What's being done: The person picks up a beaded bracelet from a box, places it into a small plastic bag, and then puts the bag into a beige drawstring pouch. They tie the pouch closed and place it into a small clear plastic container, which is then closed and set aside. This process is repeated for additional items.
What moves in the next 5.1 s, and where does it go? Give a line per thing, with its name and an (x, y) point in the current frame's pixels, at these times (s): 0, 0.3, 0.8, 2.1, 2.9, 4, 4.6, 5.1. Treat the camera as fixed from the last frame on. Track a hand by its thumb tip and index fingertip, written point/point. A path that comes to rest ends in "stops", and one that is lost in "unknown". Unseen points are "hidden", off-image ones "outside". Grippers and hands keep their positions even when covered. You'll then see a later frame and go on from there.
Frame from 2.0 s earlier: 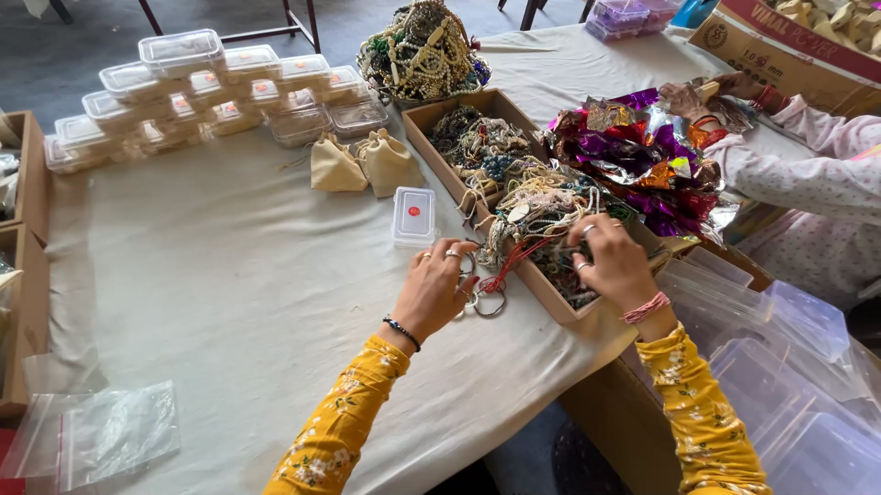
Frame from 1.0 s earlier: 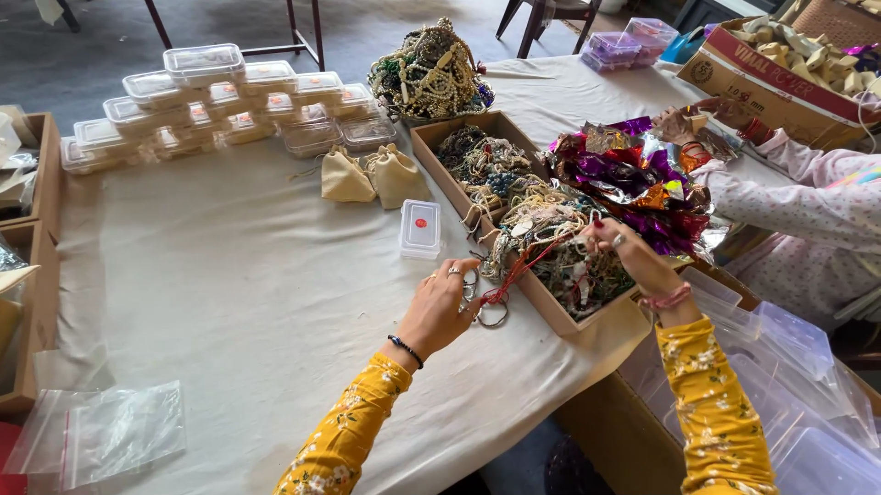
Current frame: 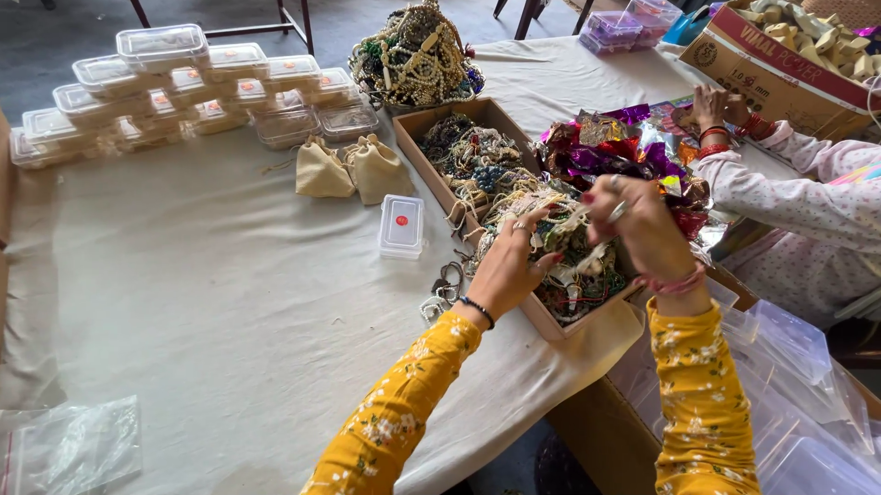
white beaded bracelet: (589, 245) (563, 260) (547, 254) (536, 251) (572, 237) (563, 234) (420, 287) (293, 297)
left hand: (556, 257)/(543, 210) (533, 246)/(535, 224) (497, 263)/(498, 260) (510, 261)/(513, 253) (549, 262)/(547, 233) (558, 189)/(568, 186) (421, 184)/(452, 205) (224, 275)/(246, 275)
right hand: (591, 191)/(592, 210) (581, 220)/(593, 228) (565, 266)/(561, 256) (556, 251)/(562, 246) (609, 218)/(602, 206) (585, 227)/(579, 208) (421, 291)/(417, 239) (323, 258)/(327, 264)

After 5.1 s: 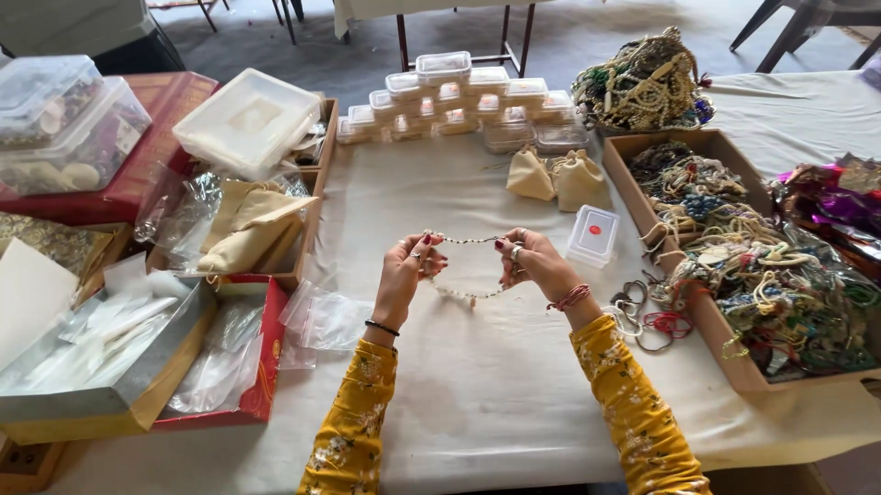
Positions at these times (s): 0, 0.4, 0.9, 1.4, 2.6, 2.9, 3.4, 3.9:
white beaded bracelet: (468, 268) (472, 278) (473, 274) (480, 271) (476, 278) (475, 279) (473, 280) (480, 289)
small clear zip bag: (317, 319) (317, 319) (317, 319) (317, 319) (317, 319) (323, 308) (330, 287) (451, 280)
left hand: (426, 236)/(439, 241) (455, 277)/(449, 263) (444, 270)/(448, 257) (464, 260)/(476, 240) (406, 254)/(397, 244) (329, 300)/(304, 288) (318, 270)/(314, 270) (447, 261)/(446, 278)
right hand: (500, 243)/(501, 249) (495, 267)/(491, 259) (489, 265)/(485, 255) (489, 250)/(467, 259) (480, 267)/(464, 265) (482, 267)/(462, 262) (480, 264)/(459, 262) (471, 278)/(467, 267)

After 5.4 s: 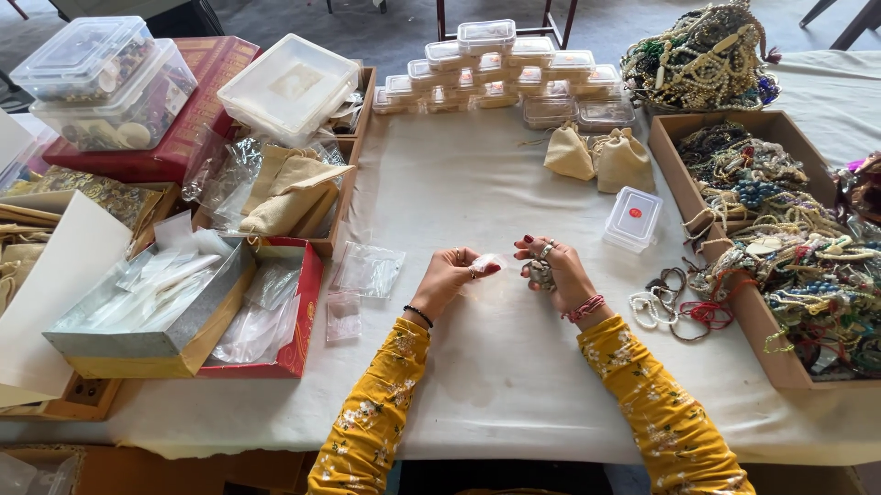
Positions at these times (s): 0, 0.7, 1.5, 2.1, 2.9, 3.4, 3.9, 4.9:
white beaded bracelet: (538, 272) (535, 283) (531, 276) (515, 285) (514, 271) (508, 278) (508, 288) (514, 288)
left hand: (491, 266)/(488, 264) (487, 252)/(458, 228) (501, 258)/(495, 266) (499, 278)/(485, 287) (488, 262)/(480, 280) (491, 266)/(492, 284) (495, 271)/(483, 278) (497, 271)/(489, 276)
right hand: (530, 242)/(520, 245) (510, 262)/(509, 265) (515, 252)/(521, 257) (501, 278)/(495, 275) (519, 262)/(507, 245) (507, 270)/(501, 264) stops

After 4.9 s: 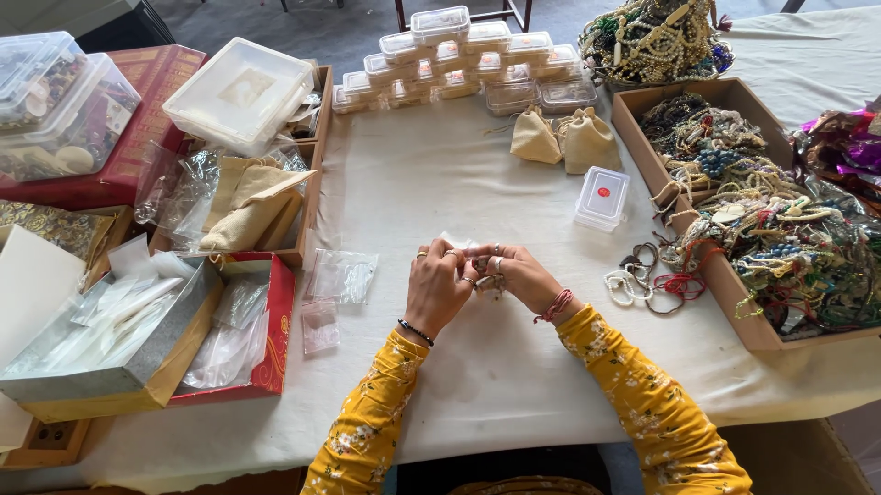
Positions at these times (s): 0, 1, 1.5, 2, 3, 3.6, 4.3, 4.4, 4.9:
small clear zip bag: (461, 249) (468, 263) (453, 304) (453, 286) (458, 280) (468, 283) (466, 271) stops
left hand: (469, 264)/(463, 270) (467, 266)/(456, 260) (465, 271)/(468, 279) (461, 269)/(460, 265) (462, 272)/(459, 251) (494, 296)/(469, 228) (474, 283)/(463, 236) (474, 283)/(462, 236) (493, 293)/(465, 238)
right hand: (484, 262)/(468, 258) (485, 251)/(475, 241) (488, 261)/(475, 243) (497, 263)/(482, 243) (474, 284)/(482, 270) (488, 267)/(479, 265) (502, 270)/(488, 254) (492, 282)/(494, 247) (498, 286)/(498, 267)

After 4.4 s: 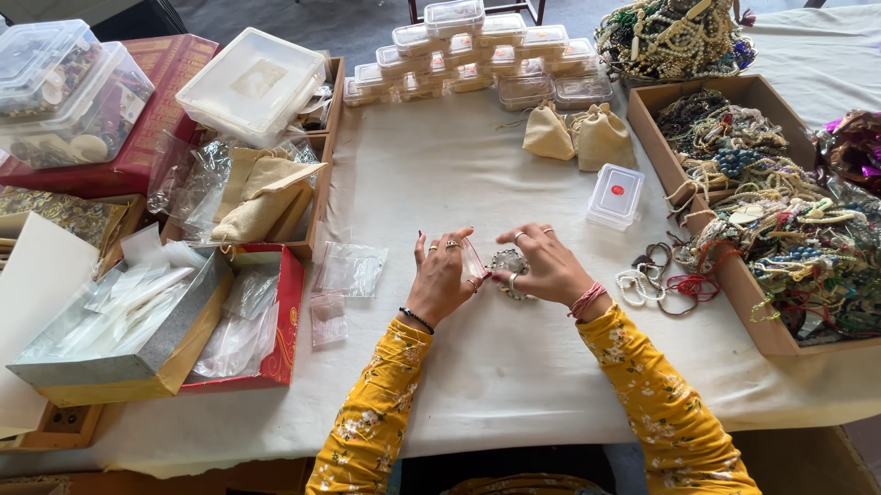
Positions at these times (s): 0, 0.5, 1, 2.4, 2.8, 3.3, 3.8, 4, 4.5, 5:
white beaded bracelet: (509, 272) (509, 269) (517, 249) (497, 261) (493, 266) (486, 269) (478, 269) (481, 268) (488, 251) (490, 266)
small clear zip bag: (471, 265) (477, 267) (479, 266) (478, 278) (483, 284) (482, 277) (478, 269) (481, 266) (488, 245) (489, 260)
left hand: (479, 278)/(468, 230) (498, 288)/(470, 232) (500, 284)/(477, 232) (504, 288)/(460, 209) (478, 249)/(495, 261) (473, 244)/(490, 245) (471, 239)/(488, 237) (473, 238)/(491, 240) (459, 230)/(477, 231) (481, 243)/(488, 239)
right hand: (497, 277)/(500, 241) (503, 281)/(503, 262) (516, 239)/(506, 230) (494, 268)/(494, 255) (505, 260)/(498, 252) (504, 259)/(501, 229) (494, 264)/(485, 244) (499, 258)/(499, 234) (516, 235)/(515, 229) (511, 238)/(506, 235)

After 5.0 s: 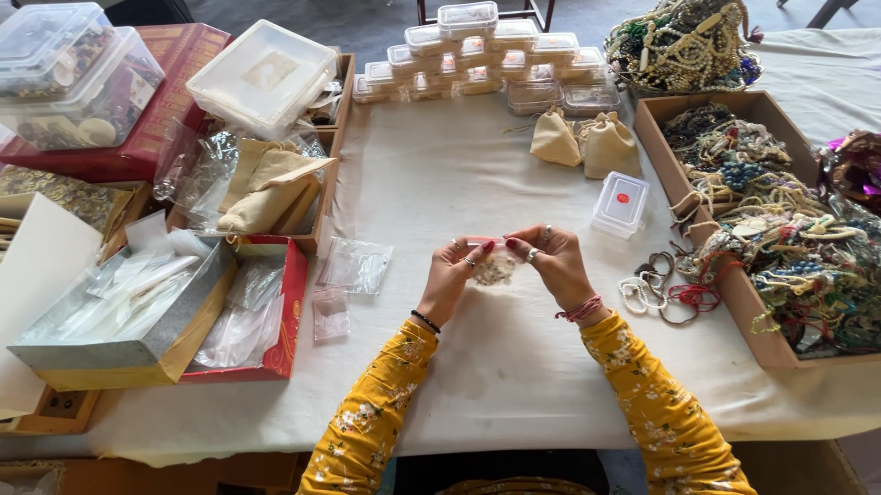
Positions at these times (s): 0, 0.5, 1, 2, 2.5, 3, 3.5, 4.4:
white beaded bracelet: (493, 269) (481, 271) (483, 268) (526, 243) (514, 244) (521, 246) stops
small clear zip bag: (493, 264) (484, 265) (486, 261) (527, 242) (515, 243) (522, 243) stops
beige drawstring pouch: (285, 172) (285, 172) (273, 182) (451, 250) stops
left hand: (485, 247)/(492, 243) (476, 245)/(484, 240) (324, 177)/(318, 176) (502, 275)/(476, 261) (489, 258)/(478, 262) (488, 258)/(478, 262) (503, 263)/(483, 260) (498, 265)/(483, 259)
right hand: (516, 243)/(511, 240) (511, 247)/(498, 245) (506, 253)/(502, 252) (544, 243)/(532, 222) (530, 242)/(515, 221) (530, 238)/(523, 223) (532, 238)/(518, 228) (531, 238)/(518, 229)

